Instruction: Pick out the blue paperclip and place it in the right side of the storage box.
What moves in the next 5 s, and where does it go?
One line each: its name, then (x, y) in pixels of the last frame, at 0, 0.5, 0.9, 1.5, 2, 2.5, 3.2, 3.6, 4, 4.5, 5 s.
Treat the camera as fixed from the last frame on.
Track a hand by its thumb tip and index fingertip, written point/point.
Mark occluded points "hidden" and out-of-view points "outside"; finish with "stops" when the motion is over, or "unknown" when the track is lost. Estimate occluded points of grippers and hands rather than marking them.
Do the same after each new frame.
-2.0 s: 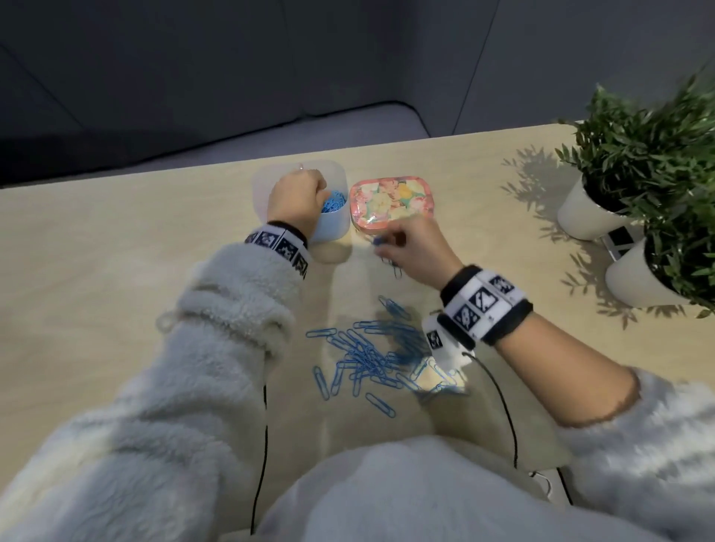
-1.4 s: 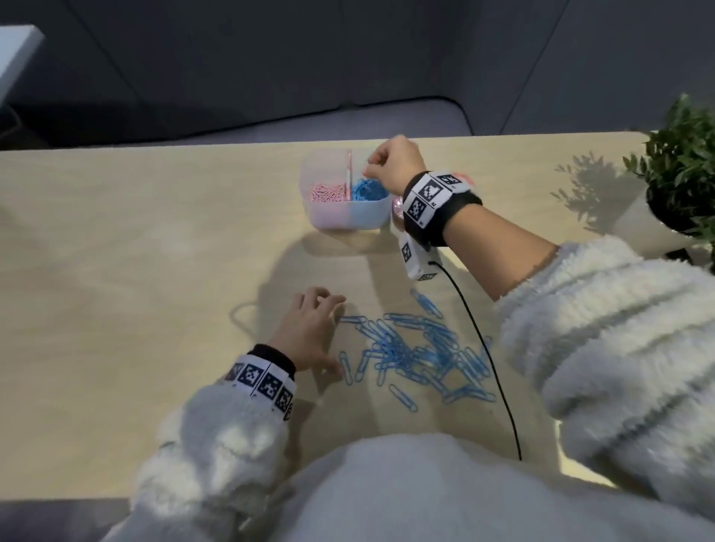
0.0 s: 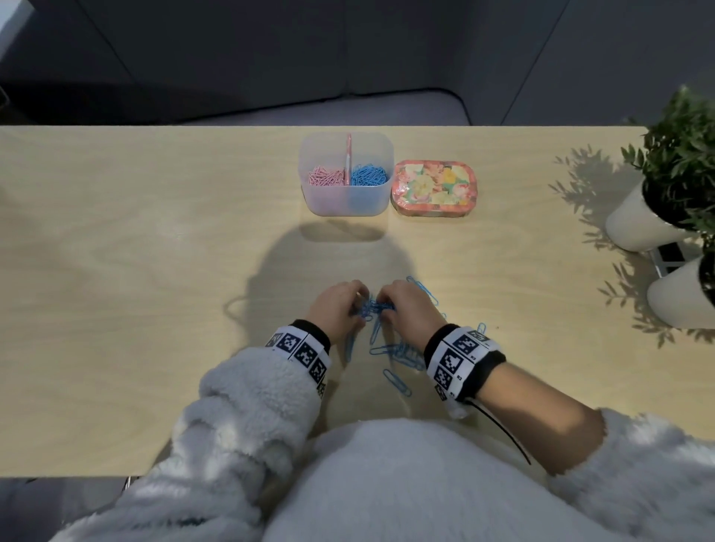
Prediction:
pile of blue paperclips: (402, 352) (402, 352) (402, 352) (402, 352) (424, 332) (412, 327) (421, 340) (421, 340) (421, 340) (421, 340) (403, 331)
small bunch of blue paperclips: (381, 306) (390, 189) (370, 163) hidden hidden hidden hidden hidden hidden hidden hidden
small bunch of blue paperclips: (364, 310) (368, 306) (367, 257) hidden hidden hidden hidden hidden hidden hidden hidden
small bunch of blue paperclips: hidden hidden hidden hidden hidden hidden (399, 285) (369, 154) hidden hidden hidden
small bunch of blue paperclips: hidden hidden hidden hidden hidden hidden (382, 312) (370, 300) (372, 170) hidden hidden
left hand: (361, 318)/(364, 296) (355, 309)/(360, 305) (357, 257)/(365, 256) (368, 171)/(377, 161) (390, 342)/(389, 309) (389, 353)/(394, 293) (368, 306)/(369, 305) (359, 298)/(359, 297) (362, 170)/(363, 167) (345, 313)/(345, 298) (393, 373)/(389, 302)
right hand: (387, 309)/(379, 304) (387, 196)/(387, 192) (375, 153)/(375, 153) (447, 281)/(444, 279) (434, 344)/(440, 313) (403, 307)/(410, 294) (410, 280)/(407, 278) (378, 155)/(376, 155) (421, 172)/(403, 173) (444, 379)/(448, 312) (407, 358)/(418, 299)

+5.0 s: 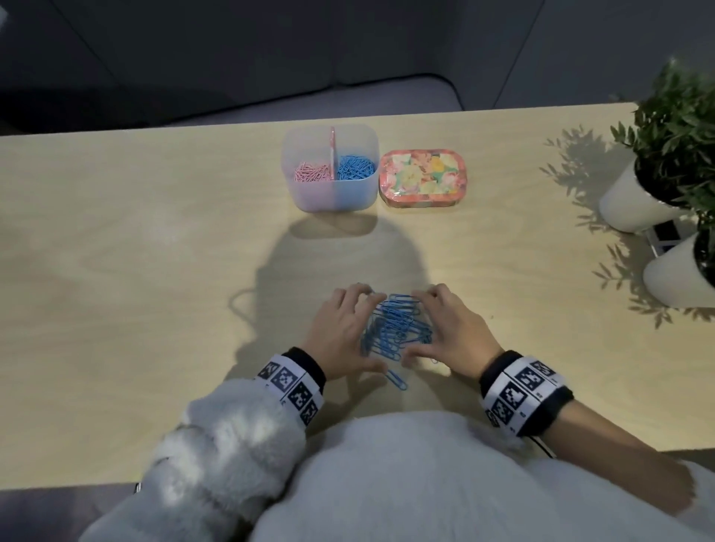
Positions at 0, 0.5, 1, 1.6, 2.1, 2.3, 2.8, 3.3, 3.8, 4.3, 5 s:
pile of blue paperclips: (395, 325) (385, 312) (386, 311) (386, 311) (386, 311) (386, 311) (381, 310) (382, 311) (382, 311) (382, 313) (376, 313)
small bunch of blue paperclips: hidden (393, 309) (389, 204) hidden hidden hidden hidden hidden hidden hidden hidden
small bunch of blue paperclips: hidden (374, 311) (355, 302) (354, 172) hidden hidden hidden hidden hidden hidden hidden
small bunch of blue paperclips: hidden hidden hidden hidden hidden (425, 329) (412, 324) (411, 296) (355, 145) hidden hidden
left hand: (388, 368)/(381, 297) (372, 313)/(376, 297) (361, 304)/(362, 298) (357, 190)/(356, 172) (364, 164)/(366, 163) (372, 274)/(364, 257) (370, 337)/(364, 316) (357, 322)/(358, 316) (335, 336)/(337, 329) (365, 331)/(370, 293) (360, 313)/(361, 306)
right hand: (401, 352)/(410, 293) (402, 311)/(397, 304) (393, 214)/(399, 222) (400, 155)/(392, 167) (436, 317)/(453, 314) (421, 356)/(438, 322) (411, 328)/(409, 321) (419, 295)/(414, 294) (367, 142)/(359, 145) (399, 331)/(419, 287) (392, 313)/(388, 311)

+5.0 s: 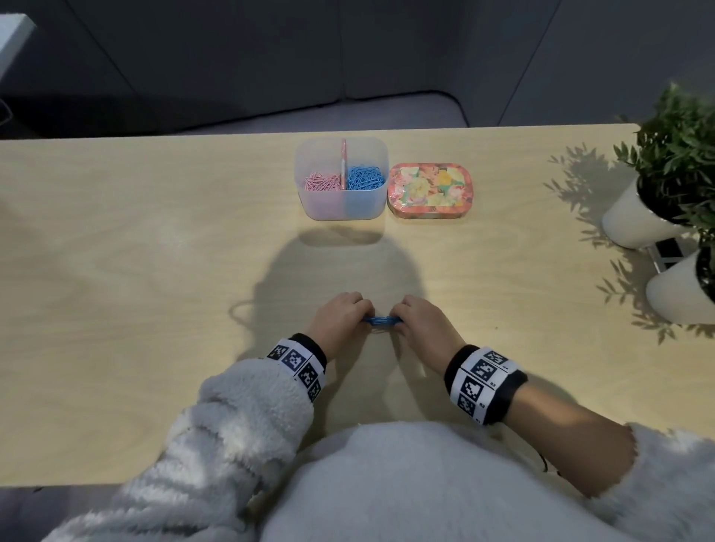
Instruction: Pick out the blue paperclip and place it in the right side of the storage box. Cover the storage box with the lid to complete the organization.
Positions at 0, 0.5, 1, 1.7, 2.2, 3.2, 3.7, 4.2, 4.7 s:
translucent divided storage box: (342, 180) (342, 180) (342, 180) (342, 180) (342, 180) (346, 203) (351, 211) (356, 220) (354, 224)
pink floral lid: (430, 189) (430, 189) (430, 189) (430, 189) (430, 189) (428, 183) (428, 150) (344, 186) (343, 185)
small bunch of blue paperclips: (390, 321) (398, 228) hidden hidden hidden hidden hidden hidden hidden
small bunch of blue paperclips: (373, 321) (375, 314) (363, 278) hidden hidden hidden hidden hidden hidden
small bunch of blue paperclips: hidden (407, 328) (407, 328) (404, 327) (405, 310) hidden hidden hidden hidden
left hand: (366, 320)/(367, 314) (352, 319)/(349, 317) (354, 281)/(350, 279) (359, 163)/(360, 167) (303, 182)/(311, 177) (308, 197)/(306, 186) (313, 206)/(311, 195) (311, 187)/(313, 178) (307, 173)/(317, 173)
right hand: (398, 321)/(394, 319) (400, 240)/(408, 243) (374, 165)/(376, 156) (404, 326)/(415, 320) (405, 303)/(412, 309) (433, 205)/(471, 200) (475, 151)/(478, 136) (377, 181)/(406, 164) (385, 176)/(391, 159)

